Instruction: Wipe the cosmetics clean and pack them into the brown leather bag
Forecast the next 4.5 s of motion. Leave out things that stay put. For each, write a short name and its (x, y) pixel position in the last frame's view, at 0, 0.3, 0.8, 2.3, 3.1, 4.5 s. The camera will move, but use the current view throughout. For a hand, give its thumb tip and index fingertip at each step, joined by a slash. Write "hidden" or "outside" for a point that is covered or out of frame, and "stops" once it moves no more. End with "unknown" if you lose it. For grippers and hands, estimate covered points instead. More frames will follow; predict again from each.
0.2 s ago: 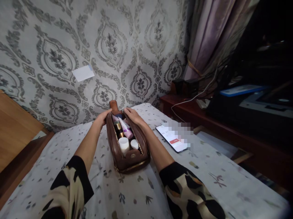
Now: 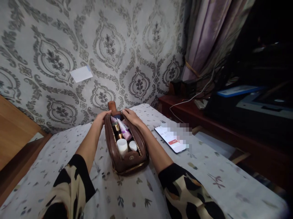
left hand: (113, 111)/(114, 112) (113, 110)/(115, 110) (112, 107)/(111, 105) (116, 114)/(120, 110) (114, 122)/(119, 116) (113, 122)/(117, 113)
right hand: (121, 109)/(120, 111) (121, 110)/(120, 110) (121, 111)/(121, 110) (120, 114)/(116, 110) (126, 122)/(122, 119) (129, 139)/(127, 127)

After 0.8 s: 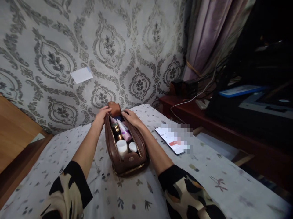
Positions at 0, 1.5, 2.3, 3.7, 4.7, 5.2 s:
left hand: (113, 107)/(111, 106) (116, 115)/(120, 111) (114, 123)/(119, 117) (113, 123)/(117, 113) (112, 120)/(117, 111) (106, 114)/(108, 114)
right hand: (121, 112)/(121, 110) (120, 114)/(116, 110) (126, 123)/(122, 120) (129, 141)/(127, 128) (121, 124)/(121, 114) (124, 129)/(122, 119)

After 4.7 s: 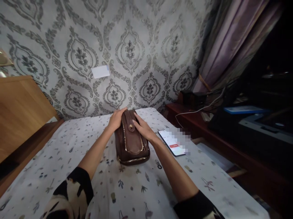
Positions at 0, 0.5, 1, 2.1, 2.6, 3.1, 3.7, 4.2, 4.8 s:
left hand: (122, 115)/(128, 108) (117, 109)/(119, 109) (124, 110)/(119, 113) (120, 108)/(119, 110) (129, 110)/(128, 109) (130, 106)/(127, 107) (128, 104)/(127, 105) unknown
right hand: (131, 120)/(131, 111) (133, 124)/(131, 115) (133, 124)/(132, 116) (133, 124)/(132, 116) (132, 124)/(131, 117) (132, 124)/(131, 116) (133, 124)/(132, 114) (134, 126)/(133, 120) (121, 141)/(132, 125)

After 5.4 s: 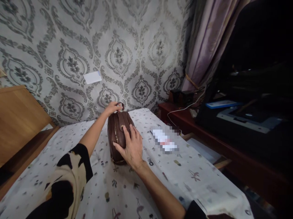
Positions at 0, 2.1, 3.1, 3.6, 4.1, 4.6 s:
left hand: (122, 108)/(120, 107) (114, 111)/(112, 112) (123, 108)/(123, 111) (124, 110)/(122, 113) unknown
right hand: (115, 141)/(123, 126) (117, 141)/(123, 127) (113, 144)/(119, 130) stops

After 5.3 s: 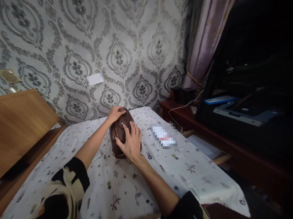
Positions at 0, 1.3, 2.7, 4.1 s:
left hand: (126, 111)/(123, 114) (114, 115)/(114, 116) (125, 116)/(127, 116) (124, 116)/(124, 116)
right hand: (117, 136)/(123, 125) (117, 136)/(123, 125) (120, 142)/(126, 128) (121, 141)/(124, 129)

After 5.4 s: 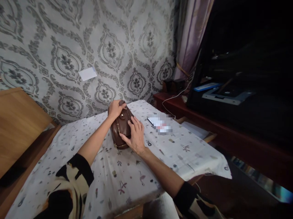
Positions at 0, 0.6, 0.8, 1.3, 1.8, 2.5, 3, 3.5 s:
left hand: (125, 104)/(125, 107) (123, 114)/(125, 110) (124, 114)/(125, 110) (118, 108)/(118, 109) (115, 113)/(114, 111) (113, 117)/(113, 112) (115, 110)/(114, 111) (113, 110)/(112, 111)
right hand: (121, 133)/(126, 121) (133, 119)/(132, 116) (133, 118)/(132, 115) (127, 126)/(128, 118) (120, 130)/(125, 118) stops

